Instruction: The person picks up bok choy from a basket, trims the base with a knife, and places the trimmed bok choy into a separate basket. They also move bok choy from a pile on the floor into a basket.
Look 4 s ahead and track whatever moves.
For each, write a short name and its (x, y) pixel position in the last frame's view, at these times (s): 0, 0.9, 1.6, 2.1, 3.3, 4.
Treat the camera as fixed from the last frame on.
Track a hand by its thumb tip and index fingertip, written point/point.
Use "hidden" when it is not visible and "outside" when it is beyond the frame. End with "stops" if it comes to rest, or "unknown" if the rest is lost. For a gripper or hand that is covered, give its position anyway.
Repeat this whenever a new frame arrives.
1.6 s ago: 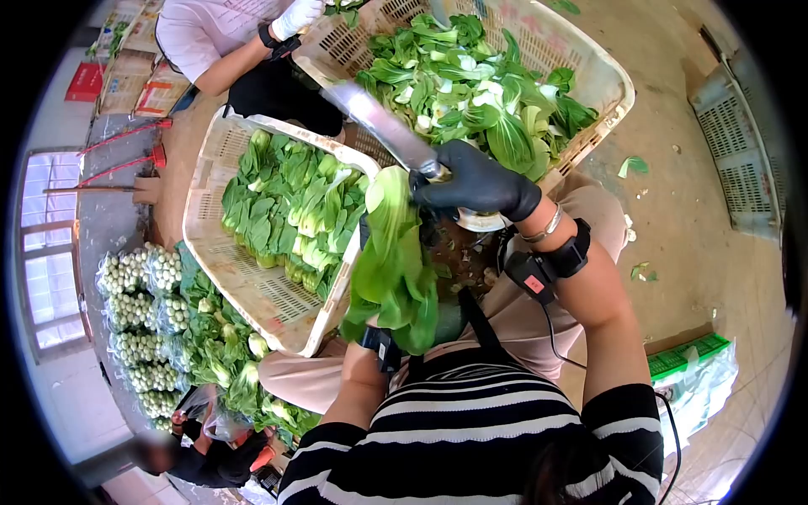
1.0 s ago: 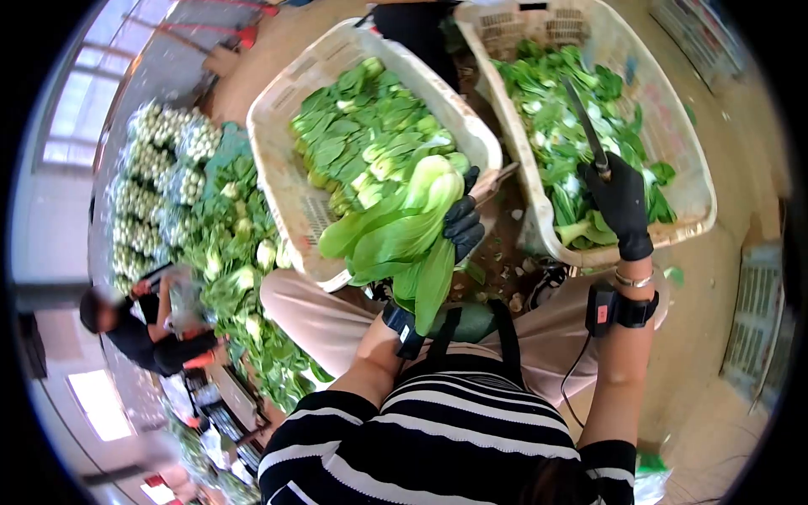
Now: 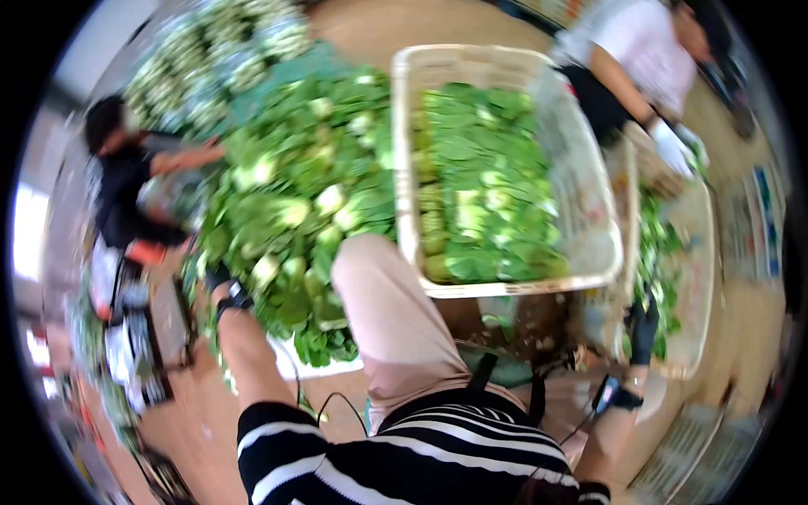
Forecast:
knife with steel blade: (641, 280) (653, 277) (637, 288) (669, 282) (677, 300) (681, 295)
bok choy head: hidden (490, 197) (515, 190) (650, 271) (679, 299) (674, 301)
left hand: (215, 247)/(215, 242) (498, 199)/(485, 185) (513, 198)/(505, 174) (635, 272)/(657, 232) (673, 314)/(684, 288) (673, 312)/(680, 291)
right hand: (639, 298)/(642, 289) (639, 297)/(640, 291) (630, 305)/(636, 297) (655, 289)/(679, 263) (674, 324)/(681, 323) (678, 320)/(678, 320)

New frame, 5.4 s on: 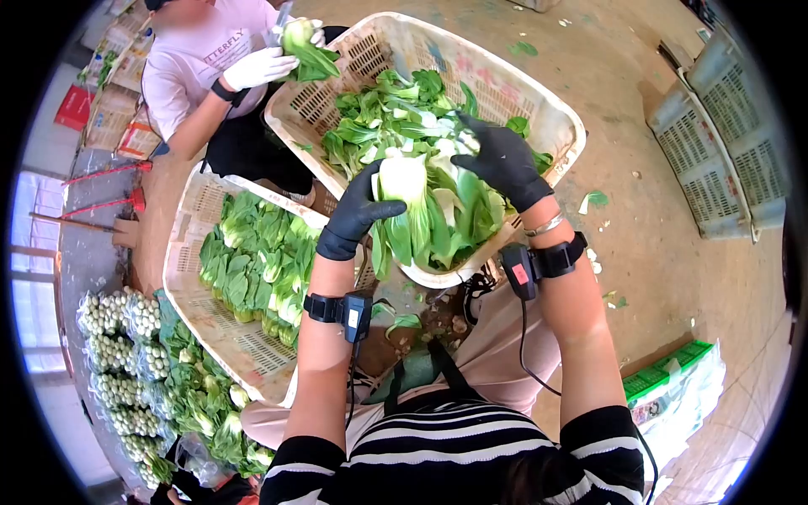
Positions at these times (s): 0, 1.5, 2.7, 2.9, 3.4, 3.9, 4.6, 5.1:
knife with steel blade: (457, 131) (385, 162) hidden hidden (358, 221) (354, 212) (346, 239) (341, 238)
bok choy head: (404, 205) (395, 221) (242, 477) (269, 480) hidden hidden hidden hidden
left hand: (409, 205)/(403, 157) (409, 230)/(400, 179) (241, 495)/(229, 482) (266, 484)/(260, 476) (188, 428)/(183, 419) (292, 309)/(289, 310) (320, 295)/(312, 293) (317, 301)/(307, 294)
right hand: (450, 159)/(451, 124) (408, 208)/(404, 177) (391, 180)/(393, 164) (388, 202)/(386, 182) (368, 249)/(375, 230) (371, 245)/(368, 221) (360, 262)/(349, 239) (361, 264)/(353, 239)

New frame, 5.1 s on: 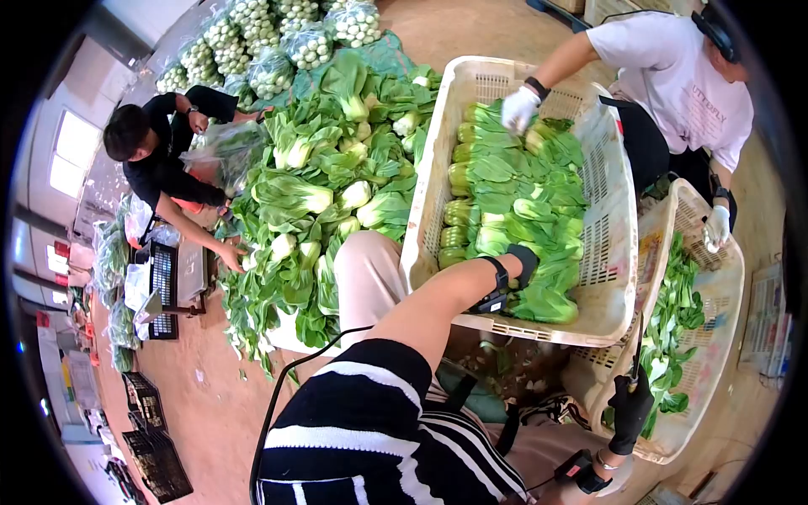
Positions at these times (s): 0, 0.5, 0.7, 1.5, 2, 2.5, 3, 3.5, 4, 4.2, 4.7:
knife with steel blade: (636, 351) (658, 364) (670, 358) (670, 390) (684, 392) (696, 393) (688, 402) (676, 379) (681, 379) (694, 411) (663, 379)
bok choy head: (543, 263) (631, 317) (646, 353) (672, 380) (687, 382) (647, 411) (636, 393) (617, 410) (621, 395) (629, 402) (618, 417)
loose bok choy leaf: hidden hidden hidden hidden hidden hidden hidden hidden (609, 436) (675, 404) hidden
left hand: (522, 283)/(521, 264) (607, 315)/(646, 263) (643, 383)/(680, 310) (661, 397)/(686, 361) (678, 401)/(701, 367) (656, 418)/(676, 385) (643, 406)/(668, 370) (651, 386)/(648, 388) (624, 409)/(644, 387) (632, 415)/(652, 388) (625, 425)/(641, 401)
right hand: (621, 377)/(635, 360) (626, 363)/(660, 338) (628, 372)/(661, 349) (661, 416)/(672, 412) (656, 425)/(653, 425) (672, 410)/(674, 400) (669, 405)/(687, 394) (656, 406)/(659, 390) (664, 409)/(667, 400) (676, 412)/(693, 404) (657, 409)/(668, 401)

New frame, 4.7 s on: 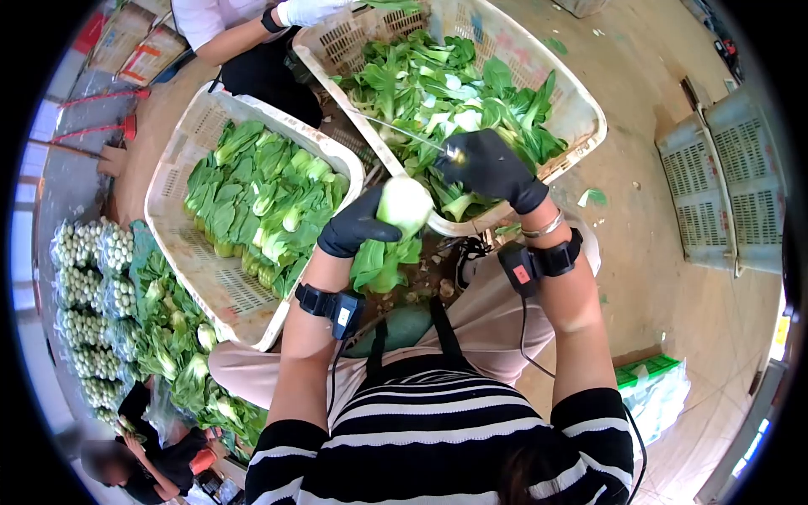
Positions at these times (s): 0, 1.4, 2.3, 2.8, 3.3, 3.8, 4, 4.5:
knife with steel blade: (414, 136) hidden (371, 135) (324, 183) (366, 136) (372, 161) (386, 155) (453, 90)
bok choy head: (396, 227) (211, 416) hidden hidden hidden hidden hidden hidden
small bok choy head: hidden hidden (289, 213) (294, 185) (355, 182) (386, 160) (398, 158) (405, 165)
left hand: (396, 227)/(417, 178) (209, 416)/(203, 424) (301, 216)/(294, 200) (287, 187)/(306, 173) (367, 194)/(349, 154) (406, 173)/(389, 145) (414, 169)/(396, 139) (423, 160)/(414, 128)
right hand: (459, 151)/(458, 130) (446, 139)/(445, 123) (381, 155)/(380, 134) (316, 208)/(314, 161) (366, 178)/(381, 162) (412, 174)/(419, 161) (422, 169)/(431, 159) (449, 141)/(457, 122)

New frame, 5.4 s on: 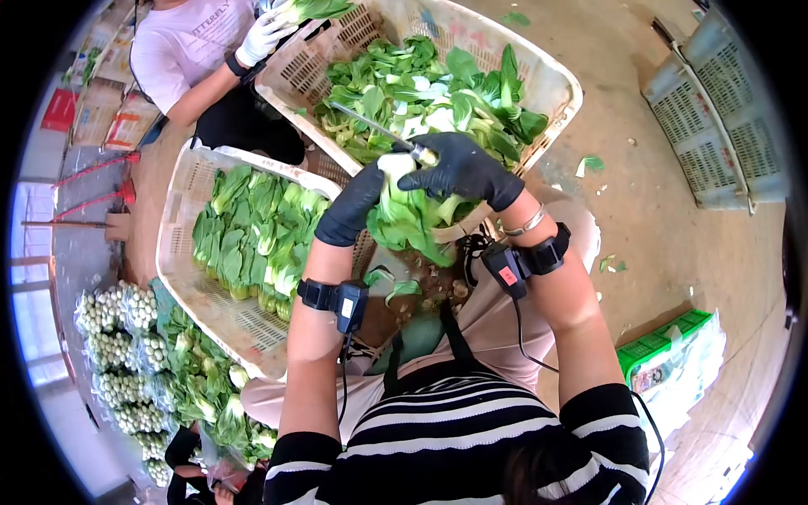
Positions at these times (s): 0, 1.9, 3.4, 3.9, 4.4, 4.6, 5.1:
knife with steel blade: (385, 133) (356, 156) hidden (326, 180) (350, 192) (329, 197) (323, 171)
small bok choy head: (404, 206) (336, 236) (270, 458) hidden hidden hidden hidden
large bok choy head: (341, 247) (341, 247) (341, 247) (341, 247) (344, 235) (307, 240) (338, 256)
left hand: (395, 167)/(412, 151) (314, 213)/(338, 182) (271, 459)/(267, 460) (248, 285)/(252, 269) (342, 251)/(329, 210) (305, 257)/(285, 210) (329, 287)/(344, 219)
right hand: (407, 179)/(404, 150) (371, 205)/(374, 194) (401, 159)/(399, 140) (341, 210)/(340, 196) (350, 206)/(348, 187) (340, 222)/(336, 193) (330, 245)/(311, 204)

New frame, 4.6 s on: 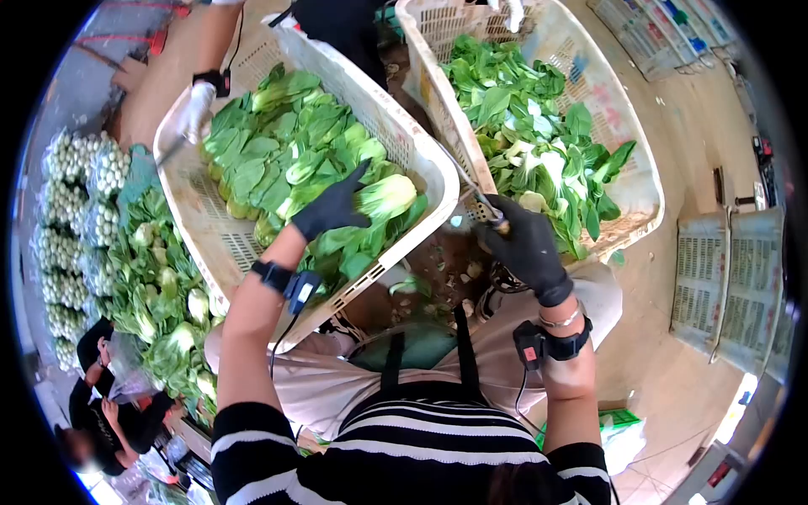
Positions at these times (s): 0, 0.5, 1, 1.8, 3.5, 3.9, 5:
knife with steel blade: (477, 192) (557, 196) (547, 201) (598, 181) (556, 217) (540, 205) (515, 220)
large bok choy head: (376, 202) (509, 295) (567, 211) (577, 218) (502, 326) (530, 318) (542, 241)
left hand: (372, 222)/(370, 157) (468, 305)/(505, 236) (536, 215)/(535, 155) (551, 222)/(544, 158) (476, 233)/(482, 232) (526, 266)/(522, 221) (530, 240)/(521, 186)
right hand: (477, 226)/(485, 193) (518, 273)/(514, 214) (575, 228)/(585, 218) (592, 227)/(600, 204) (551, 304)/(538, 249) (541, 258)/(532, 242) (550, 240)/(557, 224)

